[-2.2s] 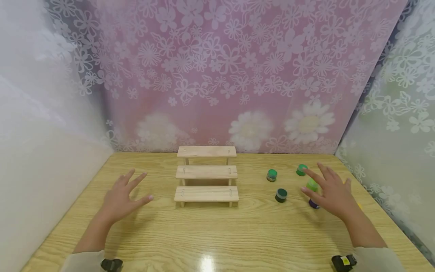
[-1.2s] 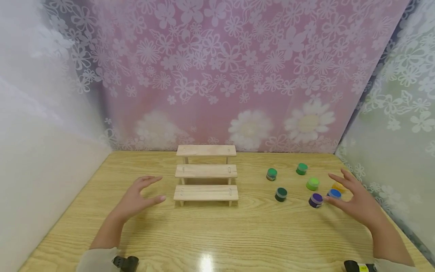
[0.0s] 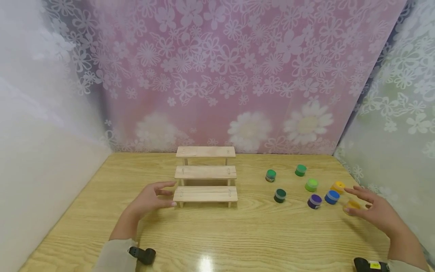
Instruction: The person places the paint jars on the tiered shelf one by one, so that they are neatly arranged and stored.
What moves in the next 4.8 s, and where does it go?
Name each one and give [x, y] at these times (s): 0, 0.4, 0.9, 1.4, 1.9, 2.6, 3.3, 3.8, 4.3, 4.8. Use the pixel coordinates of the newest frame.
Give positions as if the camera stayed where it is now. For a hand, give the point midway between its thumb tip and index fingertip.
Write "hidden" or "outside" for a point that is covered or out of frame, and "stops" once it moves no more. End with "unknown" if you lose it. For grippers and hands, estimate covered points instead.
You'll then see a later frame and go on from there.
yellow paint jar: [352, 206] [352, 206] [352, 206] [351, 206] [342, 197] [325, 190] [309, 189] [293, 189] [278, 184] [265, 180]
right hand: [348, 197] [347, 198] [346, 199] [349, 204] [344, 194] [327, 187] [311, 187] [296, 186] [281, 182] [268, 178]

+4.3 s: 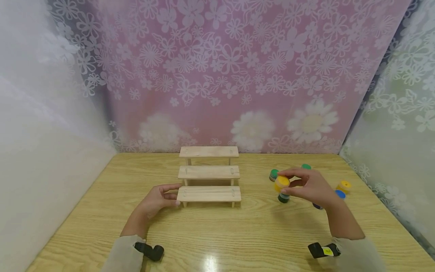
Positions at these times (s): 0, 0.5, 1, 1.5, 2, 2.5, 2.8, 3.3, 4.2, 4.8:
yellow paint jar: [282, 184] [269, 180] [256, 175] [243, 168] [231, 160] [219, 153] [213, 151] [200, 148] [191, 147] [190, 147]
right hand: [285, 182] [272, 178] [259, 174] [245, 167] [233, 160] [221, 152] [216, 151] [202, 148] [194, 146] [193, 145]

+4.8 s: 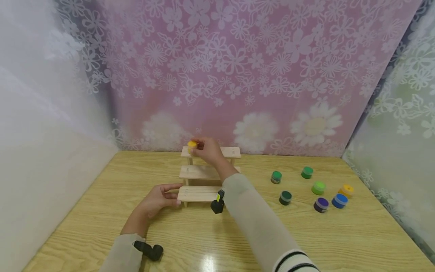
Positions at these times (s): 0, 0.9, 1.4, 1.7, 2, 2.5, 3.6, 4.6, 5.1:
right hand: [195, 145] [201, 145] [204, 151] [205, 156] [210, 158] [220, 163] [245, 165] [275, 172] [286, 173]

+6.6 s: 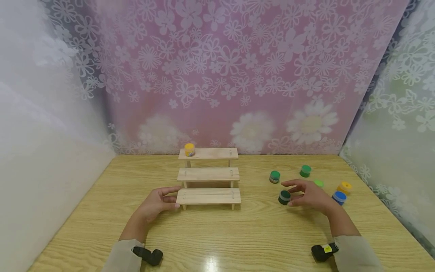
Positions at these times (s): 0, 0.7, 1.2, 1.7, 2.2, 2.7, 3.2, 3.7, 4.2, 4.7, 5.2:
dark green paint jar: [284, 197] [279, 192] [275, 188] [268, 185] [260, 181] [253, 176] [245, 171] [238, 163] [227, 155] [217, 152] [211, 149]
right hand: [289, 192] [283, 190] [278, 187] [271, 184] [264, 180] [256, 175] [247, 170] [240, 162] [230, 155] [219, 151] [213, 147]

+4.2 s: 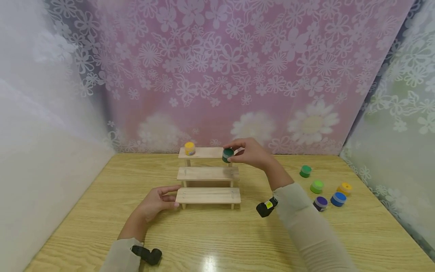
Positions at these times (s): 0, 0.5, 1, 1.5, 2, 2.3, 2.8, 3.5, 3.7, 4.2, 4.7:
dark green paint jar: [228, 155] [218, 152] [212, 149] stops
right hand: [230, 154] [219, 150] [213, 147] [211, 147] [212, 147] [214, 147] [219, 148] [228, 154] [232, 156] [243, 161] [252, 164]

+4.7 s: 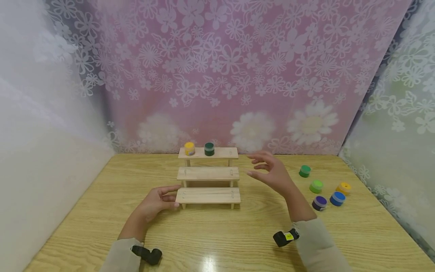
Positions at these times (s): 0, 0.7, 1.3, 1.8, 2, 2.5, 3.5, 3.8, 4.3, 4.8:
right hand: [252, 164] [263, 166] [276, 167] [281, 169] [282, 170] [281, 172] [277, 173] [276, 174] [275, 172] [271, 169]

